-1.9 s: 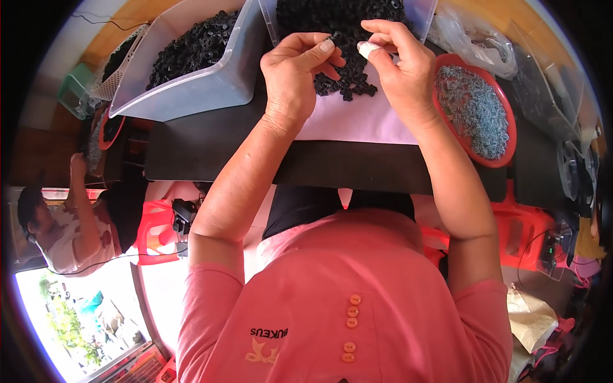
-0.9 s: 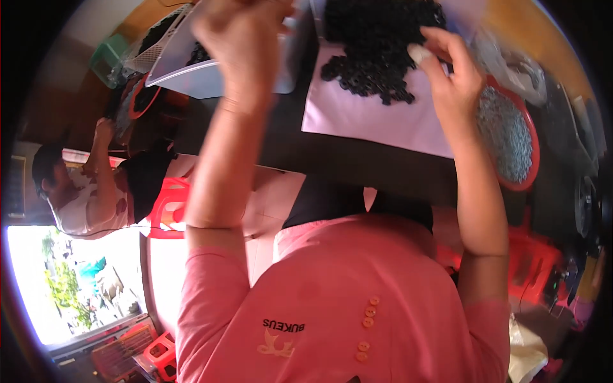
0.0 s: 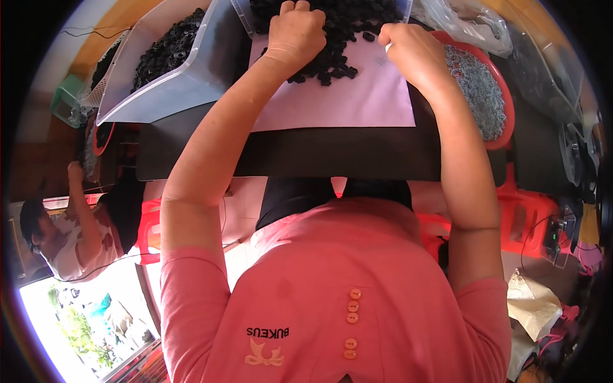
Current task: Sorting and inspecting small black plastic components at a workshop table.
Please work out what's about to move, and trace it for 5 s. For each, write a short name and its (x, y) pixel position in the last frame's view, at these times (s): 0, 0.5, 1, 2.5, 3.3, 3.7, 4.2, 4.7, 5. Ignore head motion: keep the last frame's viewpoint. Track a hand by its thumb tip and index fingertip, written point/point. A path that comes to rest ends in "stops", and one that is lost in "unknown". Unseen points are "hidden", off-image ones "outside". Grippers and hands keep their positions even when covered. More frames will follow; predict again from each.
small black plastic component: hidden hidden (342, 93) (332, 96) (343, 56) (335, 44) (318, 29) (336, 45) (337, 44)
left hand: (319, 31)/(315, 28) (319, 35)/(315, 29) (331, 89)/(330, 79) (331, 101)/(333, 88) (334, 53)/(337, 53) (328, 40)/(333, 43) (309, 33)/(316, 34) (325, 44)/(329, 41) (331, 47)/(333, 43)
right hand: (395, 44)/(387, 39) (391, 57)/(384, 54) (365, 50)/(353, 42) unknown

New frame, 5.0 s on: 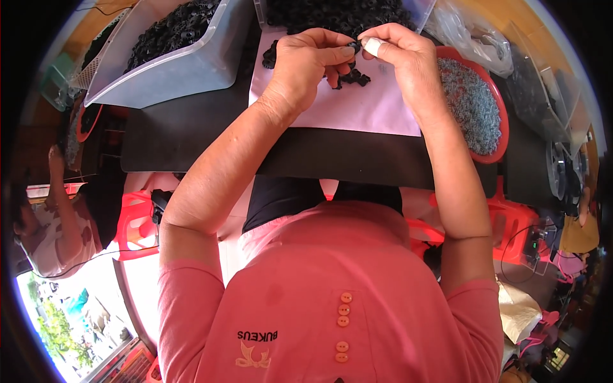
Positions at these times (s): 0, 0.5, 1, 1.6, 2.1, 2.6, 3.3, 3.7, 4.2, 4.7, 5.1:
small black plastic component: (354, 46) (352, 50) (357, 52) (358, 51) (354, 59) (353, 49) (348, 53) hidden hidden hidden hidden
left hand: (348, 48)/(350, 44) (351, 55)/(350, 48) (352, 56)/(351, 52) (354, 60)/(353, 55) (352, 62)/(349, 58) (349, 52)/(346, 50) (345, 49)/(345, 53) outside (344, 46)/(349, 38) (372, 71)/(368, 65) (377, 57)/(370, 53)
right hand: (371, 43)/(362, 38) (365, 47)/(357, 40) (371, 50)/(358, 40) (370, 47)/(358, 36) (358, 58)/(345, 51) (362, 59)/(356, 28) (350, 58)/(358, 60) (377, 41)/(389, 18) (438, 22)/(442, 14) (427, 26)/(428, 21) (407, 34)/(405, 28)

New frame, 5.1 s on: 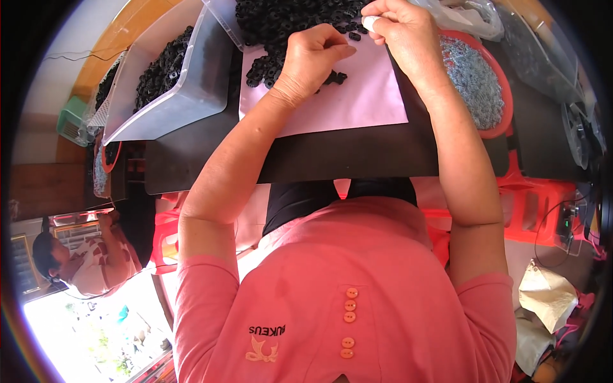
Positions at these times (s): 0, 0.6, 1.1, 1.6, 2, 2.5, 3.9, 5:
small black plastic component: hidden hidden hidden hidden hidden hidden (344, 47) (333, 37)
left hand: (350, 52)/(343, 50) (348, 47)/(342, 39) (335, 39)/(331, 31) (306, 31)/(308, 26) (353, 39)/(351, 30) (351, 26)/(354, 27) (337, 48)/(340, 47) (324, 37)/(331, 38)
right hand: (368, 21)/(365, 15) (347, 30)/(341, 30) (354, 34)/(345, 24) (385, 18)/(381, 4) (391, 12)/outside (386, 14)/(383, 1) (351, 35)/(335, 22) (345, 34)/(315, 11)

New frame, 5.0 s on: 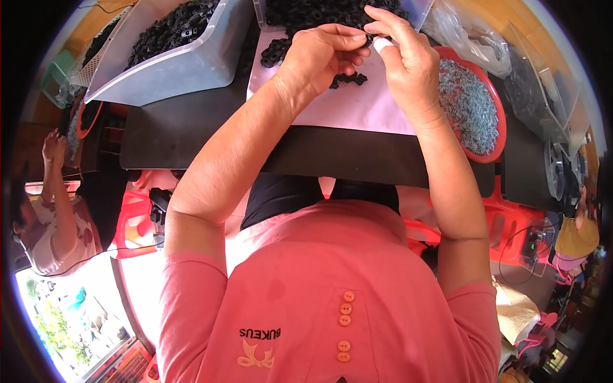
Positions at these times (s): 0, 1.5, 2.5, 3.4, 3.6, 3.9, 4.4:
small black plastic component: (369, 39) (334, 13) (352, 22) (365, 32) (366, 34) (368, 36) (372, 36)
left hand: (356, 36)/(362, 39) (328, 10)/(333, 10) (341, 20)/(344, 18) (364, 35)/(362, 32) (364, 36)/(362, 32) (365, 36)/(364, 35) (367, 38)/(366, 38)
right hand: (385, 40)/(368, 9) (368, 44)/(372, 40) (330, 61)/(334, 62) (374, 29)/(369, 24) (376, 28)/(369, 20) (377, 31)/(369, 22) (383, 34)/(372, 21)

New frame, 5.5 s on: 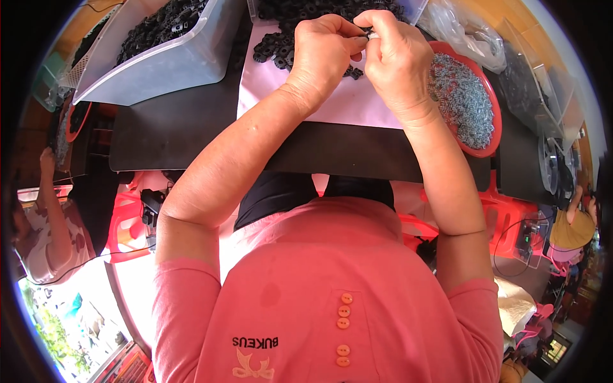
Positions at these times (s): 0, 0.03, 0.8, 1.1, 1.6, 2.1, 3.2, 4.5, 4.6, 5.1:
small black plastic component: hidden hidden hidden hidden hidden hidden (341, 56) (354, 50) (354, 48) (348, 40)
left hand: (365, 42)/(362, 40) (364, 41)/(362, 40) (356, 26)/(355, 30) (372, 23)/(370, 31) outside (315, 45)/(314, 39) (337, 59)/(346, 49) (347, 48)/(347, 46) (346, 49)/(346, 45) (343, 41)/(343, 40)
right hand: (378, 33)/(359, 21) (378, 34)/(358, 21) (361, 33)/(367, 17) (366, 37)/(375, 18) (354, 189)/(353, 159) (381, 173)/(388, 158) (370, 49)/(368, 45) (373, 47)/(361, 41) (371, 48)/(358, 38) (366, 46)/(355, 29)

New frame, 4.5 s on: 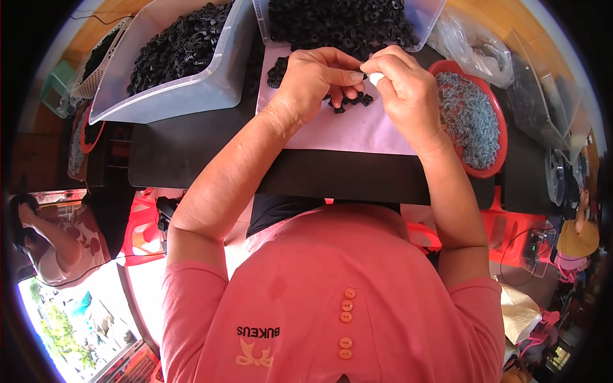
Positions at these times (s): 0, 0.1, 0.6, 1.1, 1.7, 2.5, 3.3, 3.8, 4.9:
small black plastic component: (365, 76) (365, 73) (359, 66) (339, 46) (343, 50) (343, 49) (337, 40) (331, 37) (360, 56)
left hand: (358, 73)/(358, 70) (357, 74)/(357, 69) (354, 67)/(354, 65) (332, 44)/(337, 43) (333, 48)/(340, 47) (335, 47)/(338, 46) (331, 44)/(336, 42) (318, 37)/(326, 38) (349, 54)/(353, 52)
right hand: (383, 74)/(372, 69) (381, 75)/(369, 66) (376, 73)/(366, 57) (372, 82)/(371, 77) (369, 95)/(367, 93) (383, 95)/(377, 92) (352, 81)/(351, 75) (319, 78)/(313, 73) (375, 53)/(366, 44)

